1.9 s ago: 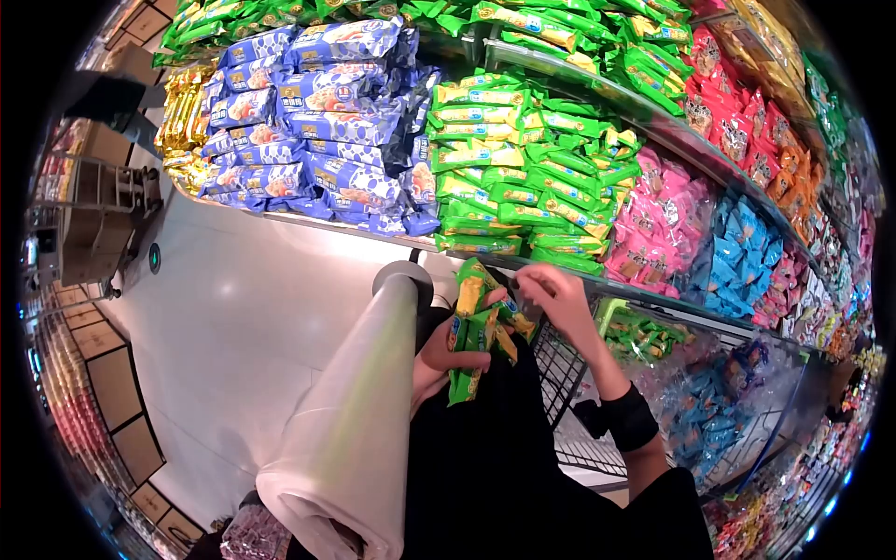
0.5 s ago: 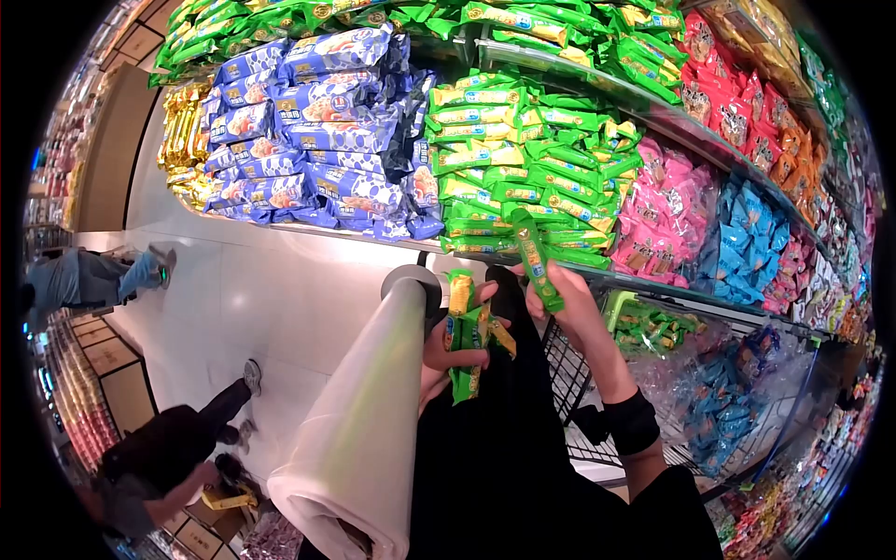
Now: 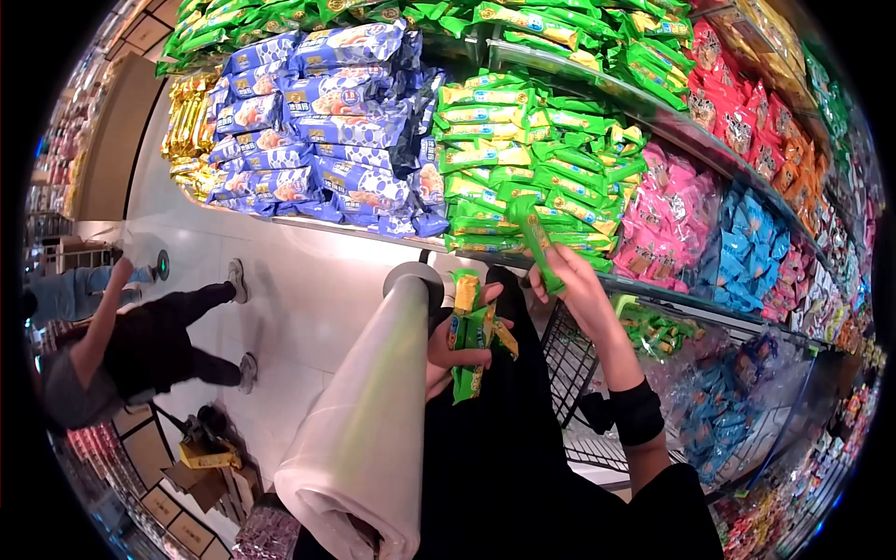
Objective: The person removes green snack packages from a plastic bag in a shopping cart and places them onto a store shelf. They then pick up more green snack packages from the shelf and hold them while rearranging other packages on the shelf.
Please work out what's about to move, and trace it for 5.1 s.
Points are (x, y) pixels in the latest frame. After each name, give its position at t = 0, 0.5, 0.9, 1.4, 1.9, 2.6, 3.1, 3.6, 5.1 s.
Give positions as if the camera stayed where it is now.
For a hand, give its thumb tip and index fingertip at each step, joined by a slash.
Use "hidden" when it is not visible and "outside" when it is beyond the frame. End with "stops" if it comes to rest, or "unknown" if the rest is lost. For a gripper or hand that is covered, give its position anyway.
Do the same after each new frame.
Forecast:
bunch of green snack packages: (472, 333) (470, 331) (471, 326) (471, 321) (467, 320) (480, 291) (470, 273) (458, 273) (475, 273)
green and yellow snack package: (539, 248) (530, 245) (532, 228) (518, 202) (473, 140) stops
left hand: (495, 357)/(492, 285) (494, 358)/(492, 284) (492, 348)/(491, 282) (493, 352)/(497, 281) (486, 349)/(491, 280) (498, 307)/(504, 246) (495, 284)/(487, 228) (481, 276)/(472, 224) (500, 284)/(495, 231)
right hand: (552, 244)/(533, 255) (542, 261)/(550, 234) (544, 246)/(551, 221) (532, 220)/(539, 196) (498, 151)/(498, 127) (513, 170)/(517, 155) (519, 251)/(515, 231) (532, 222)/(511, 220) (516, 236)/(521, 205)

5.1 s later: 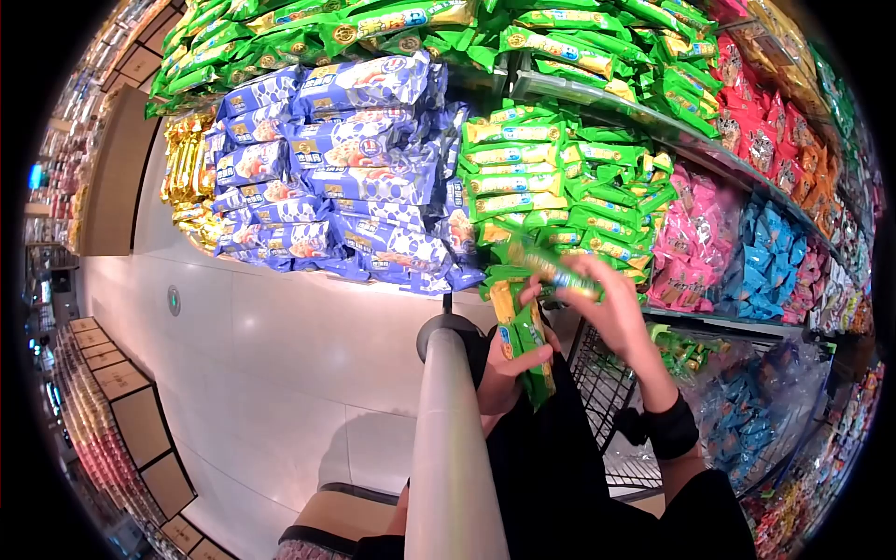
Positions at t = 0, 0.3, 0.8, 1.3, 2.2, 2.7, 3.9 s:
bunch of green snack packages: (522, 337) (516, 343) (516, 342) (505, 328) (496, 331) (517, 338) (505, 339)
green and yellow snack package: (556, 272) (516, 221) stops
green and yellow snack package: hidden hidden hidden hidden (544, 306) (565, 279) (527, 259)
left hand: (551, 351)/(539, 287) (542, 348)/(527, 292) (540, 346)/(530, 297) (524, 320)/(518, 294) (508, 312)/(516, 294) (537, 320)/(537, 310) (516, 314)/(519, 309)
right hand: (561, 293)/(565, 259) (549, 232)/(542, 207) (542, 227)/(540, 209) (537, 301)/(543, 293) (562, 316)/(563, 291) (555, 292)/(547, 281) (544, 266)/(555, 243)

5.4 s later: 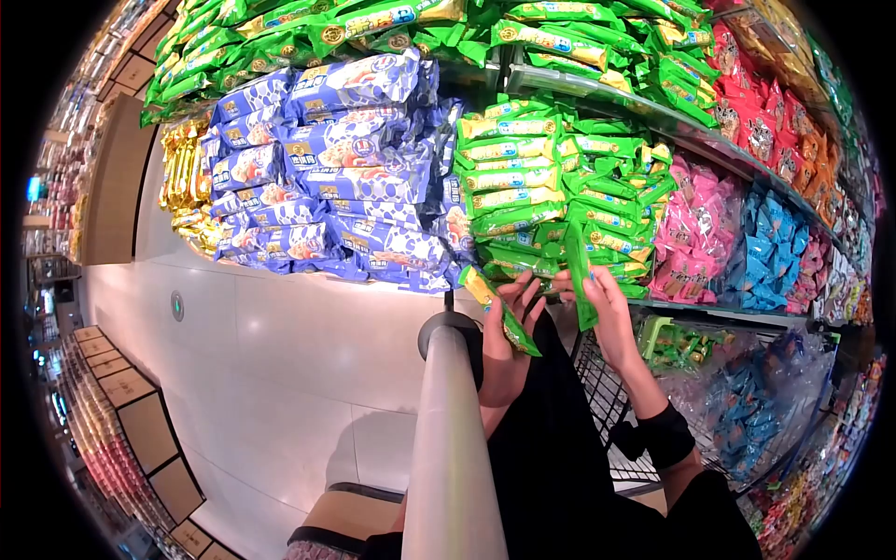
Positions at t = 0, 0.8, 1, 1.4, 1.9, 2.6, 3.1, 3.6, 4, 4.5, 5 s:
bunch of green snack packages: (497, 308) (503, 313) (501, 320) (489, 331) (489, 331) (489, 331) (492, 329) (492, 327) (492, 326) (491, 325) (504, 315)
green and yellow snack package: (580, 276) (570, 275) (564, 281) (530, 276) (526, 259) stops
green and yellow snack package: hidden hidden hidden (533, 323) (531, 322) (529, 321) (539, 311) (544, 316) (547, 297) (525, 240) (523, 243)
left hand: (493, 295)/(519, 281) (517, 301)/(519, 298) (523, 306)/(522, 299) (510, 310)/(510, 292) unknown
right hand: (587, 275)/(573, 270) (582, 280)/(565, 268) (572, 290)/(563, 280) (557, 297)/(555, 280) (552, 269)/(561, 253) (559, 252)/(572, 267) (554, 319)/(559, 286) (569, 305)/(554, 308) (575, 289)/(571, 277) (539, 234)/(558, 225) (560, 235)/(582, 222)

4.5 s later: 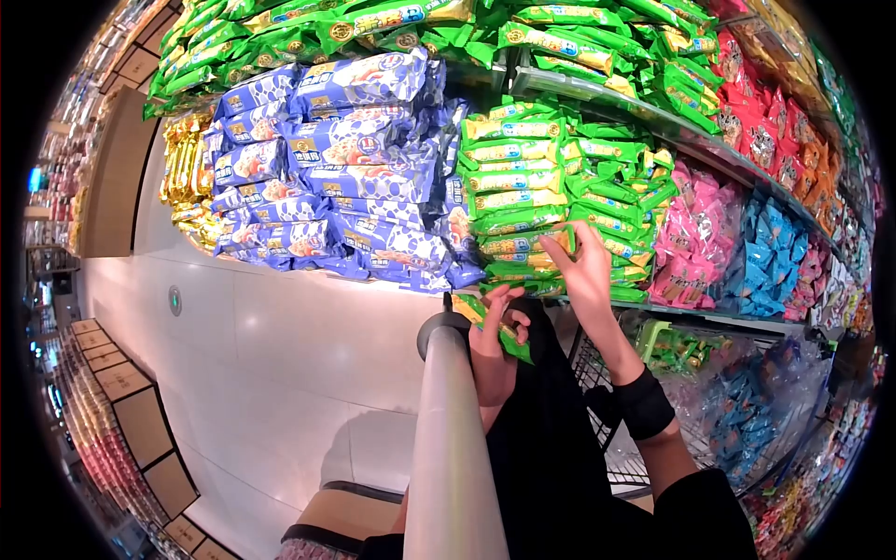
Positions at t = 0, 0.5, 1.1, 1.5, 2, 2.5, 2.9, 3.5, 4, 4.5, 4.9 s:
bunch of green snack packages: (491, 326) (504, 317) (530, 328) (616, 322) (617, 307) (620, 286) (616, 286) (625, 287) stops
bunch of green snack packages: hidden hidden hidden hidden hidden hidden hidden hidden (669, 162) (697, 175) (744, 204)
left hand: (493, 295)/(508, 283) (482, 293)/(517, 287) (525, 314)/(538, 305) (593, 323)/(599, 313) (601, 311)/(597, 297) (598, 294)/(588, 287) (600, 288)/(591, 280) (603, 302)/(597, 293) (616, 306)/(612, 296) stops
right hand: (541, 237)/(561, 228) (562, 238)/(584, 225) (545, 348)/(548, 330) (608, 328)/(611, 309) (654, 297)/(655, 290) (644, 289)/(657, 273) (646, 280)/(652, 268) (675, 224)/(679, 213) (688, 176)/(687, 150) (693, 185)/(702, 155) (730, 214)/(748, 195)

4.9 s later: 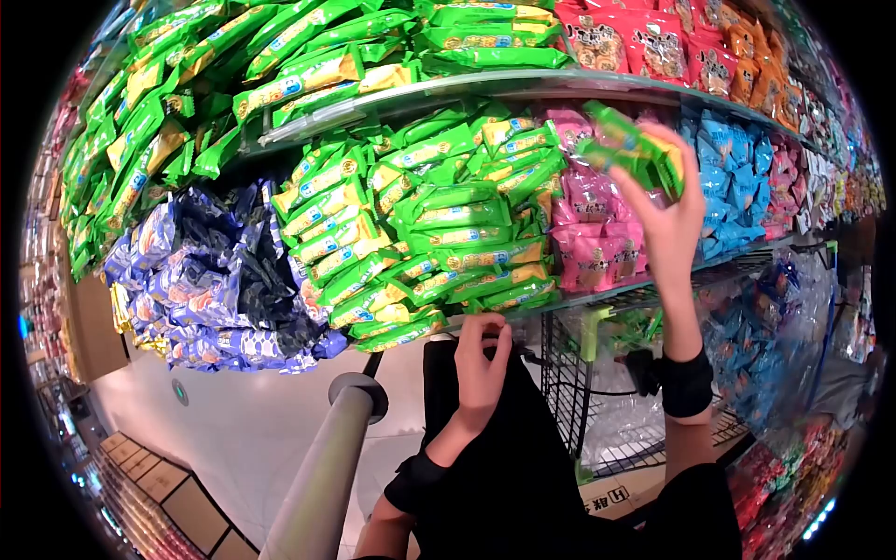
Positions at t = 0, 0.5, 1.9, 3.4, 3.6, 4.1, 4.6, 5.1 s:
bunch of green snack packages: (633, 151) (487, 322) (493, 317) (473, 337) (444, 346) (389, 363) (448, 361) (457, 354)
green and yellow snack package: hidden hidden hidden (513, 148) (491, 205) (506, 335) (530, 206) (527, 123)
left hand: (511, 330)/(497, 312) (508, 336)/(492, 313) (502, 331)/(490, 309) (490, 355)/(476, 337) (480, 358)/(473, 349) (451, 362)/(431, 344) (489, 360)/(474, 347) (484, 368)/(469, 342)
right hand: (611, 174)/(637, 133) (549, 211)/(540, 188) (506, 177)/(527, 174) (539, 166)/(556, 146) (535, 225)/(548, 192) (532, 336)/(524, 285) (521, 232)/(530, 204) (567, 118)/(550, 97)

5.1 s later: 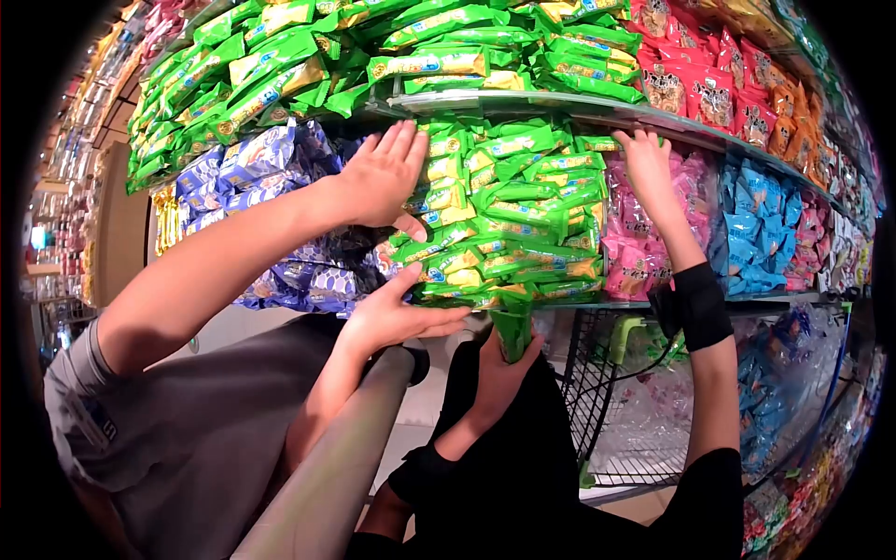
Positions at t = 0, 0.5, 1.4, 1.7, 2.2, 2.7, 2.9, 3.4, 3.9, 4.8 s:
bunch of green snack packages: (512, 325) (519, 322) (521, 320) (515, 318) (513, 317) (511, 321) (506, 319) (509, 320) (528, 338) (504, 352)
green and yellow snack package: (599, 144) (593, 144) (575, 146) (573, 146) hidden hidden hidden hidden hidden hidden
green and yellow snack package: hidden hidden hidden hidden hidden hidden hidden (550, 219) (577, 249) (524, 308)
left hand: (535, 340)/(525, 316) (500, 240)/(490, 216) (429, 197)/(406, 134) (523, 375)/(554, 321) (535, 331)/(525, 313) (523, 317)/(512, 294) (530, 332)/(520, 321) (538, 332)/(530, 318) (544, 338)/(531, 315) (540, 350)/(534, 339)
right hand: (632, 146)/(620, 126) (608, 150)/(599, 129) (577, 145)/(569, 128) (584, 141)/(587, 127) (602, 154)/(613, 144) (596, 146)/(609, 135) (591, 177)/(611, 155) (577, 212)/(589, 205) (594, 262)/(607, 250) (558, 193)/(571, 174)

